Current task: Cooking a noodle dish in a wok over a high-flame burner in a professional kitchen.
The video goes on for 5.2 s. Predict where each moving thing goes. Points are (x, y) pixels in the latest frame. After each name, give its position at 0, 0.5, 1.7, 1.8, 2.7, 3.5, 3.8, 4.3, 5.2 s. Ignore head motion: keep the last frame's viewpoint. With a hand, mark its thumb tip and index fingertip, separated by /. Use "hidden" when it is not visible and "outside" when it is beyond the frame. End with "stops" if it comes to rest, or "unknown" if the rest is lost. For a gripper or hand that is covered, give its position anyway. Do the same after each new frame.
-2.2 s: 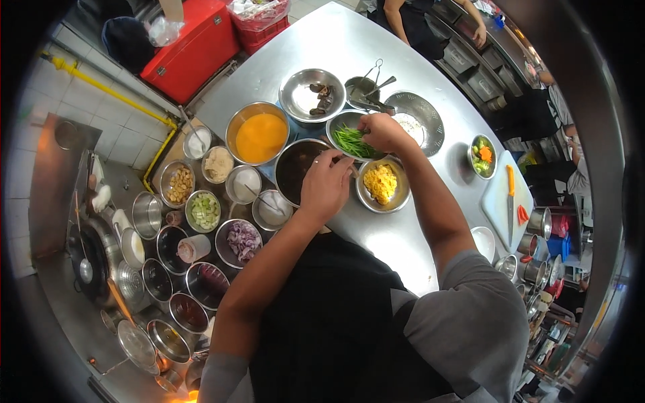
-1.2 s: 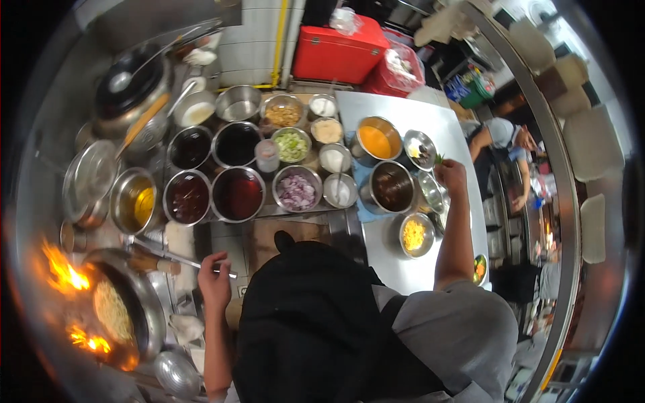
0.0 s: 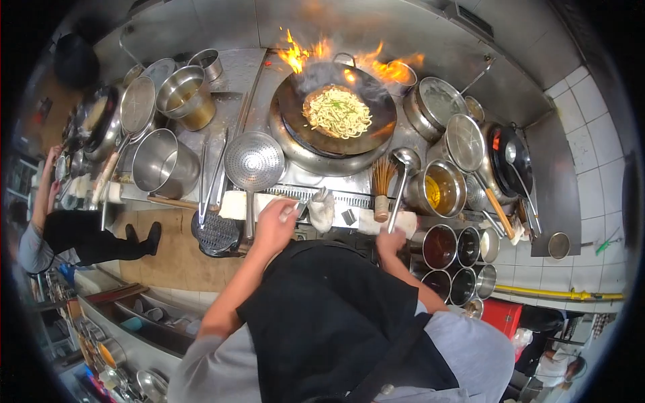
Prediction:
black wok with noodles: (335, 109) (335, 130) (338, 111) (338, 112) (341, 108) (341, 114) (340, 126) (341, 115) (339, 108)
long-handled steel ladle: (400, 188) (419, 174) (370, 164) (368, 160) (390, 151) (376, 167) (379, 165) (367, 159) (385, 170)
left hand: (295, 213)/(293, 203) (339, 188)/(332, 192) (349, 165)/(342, 167) (347, 175)/(341, 176) (299, 230)/(287, 234) (346, 170)/(339, 170) (341, 190)/(334, 191) (339, 188)/(335, 190) (341, 156)/(335, 158)
right hand: (383, 227)/(397, 228) (393, 245)/(394, 242) (387, 202)/(381, 177) (379, 194)/(377, 169) (383, 168)/(390, 150) (391, 199)/(385, 175) (390, 207)/(390, 178) (376, 193)/(374, 167) (388, 201)/(390, 179)

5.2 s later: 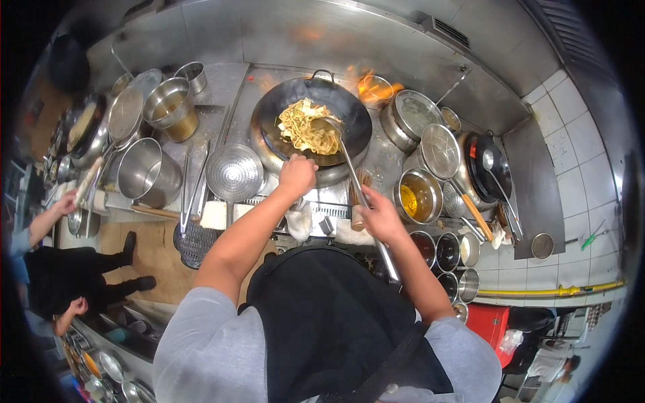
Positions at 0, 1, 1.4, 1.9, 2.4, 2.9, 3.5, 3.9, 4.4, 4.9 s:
black wok with noodles: (311, 122) (309, 125) (310, 125) (313, 121) (313, 121) (313, 121) (315, 137) (309, 134) (315, 123) (309, 121)
long-handled steel ladle: (355, 179) (348, 187) (344, 183) (356, 160) (352, 145) (347, 164) (360, 222) (344, 175) (348, 196) (342, 196)
left hand: (313, 168)/(308, 171) (318, 175)/(314, 178) (309, 180)/(307, 181) (294, 224)/(290, 213) (246, 243)/(242, 238) (272, 220)/(268, 211) (312, 189)/(309, 189) (313, 202)/(309, 204) (315, 177)/(312, 179) (312, 176)/(310, 173)
right hand: (359, 210)/(361, 188) (362, 220)/(357, 196) (358, 229)/(357, 203) (350, 178)/(358, 160) (346, 157)/(353, 143) (376, 207)/(369, 185) (383, 263)/(374, 233) (353, 214)/(352, 188) (364, 233)/(359, 209) (358, 240)/(356, 212)

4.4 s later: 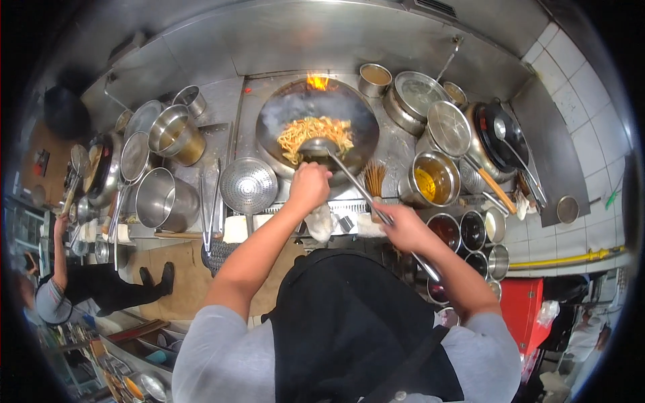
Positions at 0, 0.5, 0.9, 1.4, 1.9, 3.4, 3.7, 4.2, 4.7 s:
long-handled steel ladle: (361, 191) (355, 193) (369, 164) (363, 142) (353, 154) (363, 161) (363, 162) (446, 119) (432, 112)
left hand: (326, 178)/(323, 181) (324, 177)/(322, 175) (313, 234)/(309, 230) (271, 249)/(269, 248) (286, 236)/(283, 233) (323, 171)/(323, 170) stops
right hand: (383, 226)/(374, 203) (378, 233)/(371, 207) (369, 182)/(374, 165) (359, 162)/(365, 145) (393, 185)/(381, 168) (377, 204)/(377, 182) (374, 195)/(374, 175) (427, 133)/(440, 124) (437, 115)/(434, 113)

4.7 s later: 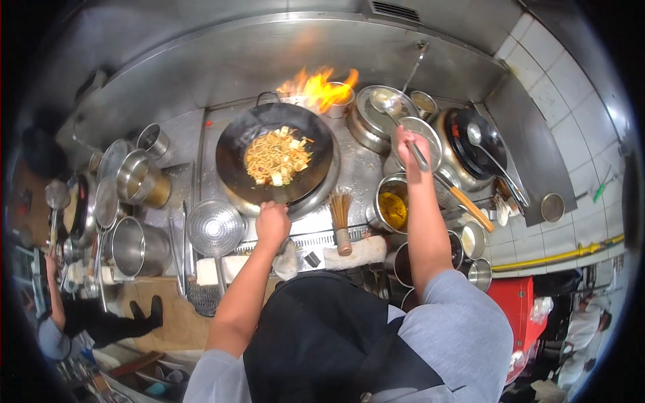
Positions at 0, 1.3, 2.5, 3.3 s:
long-handled steel ladle: (401, 129) (367, 207) (407, 253) (361, 190)
left hand: (285, 209)/(284, 209) (290, 202)/(288, 204) (284, 201)/(282, 201) (296, 202)/(296, 200)
right hand: (407, 132)/(404, 130) (374, 254)/(378, 222) (404, 272)/(415, 253) (353, 222)/(360, 204)

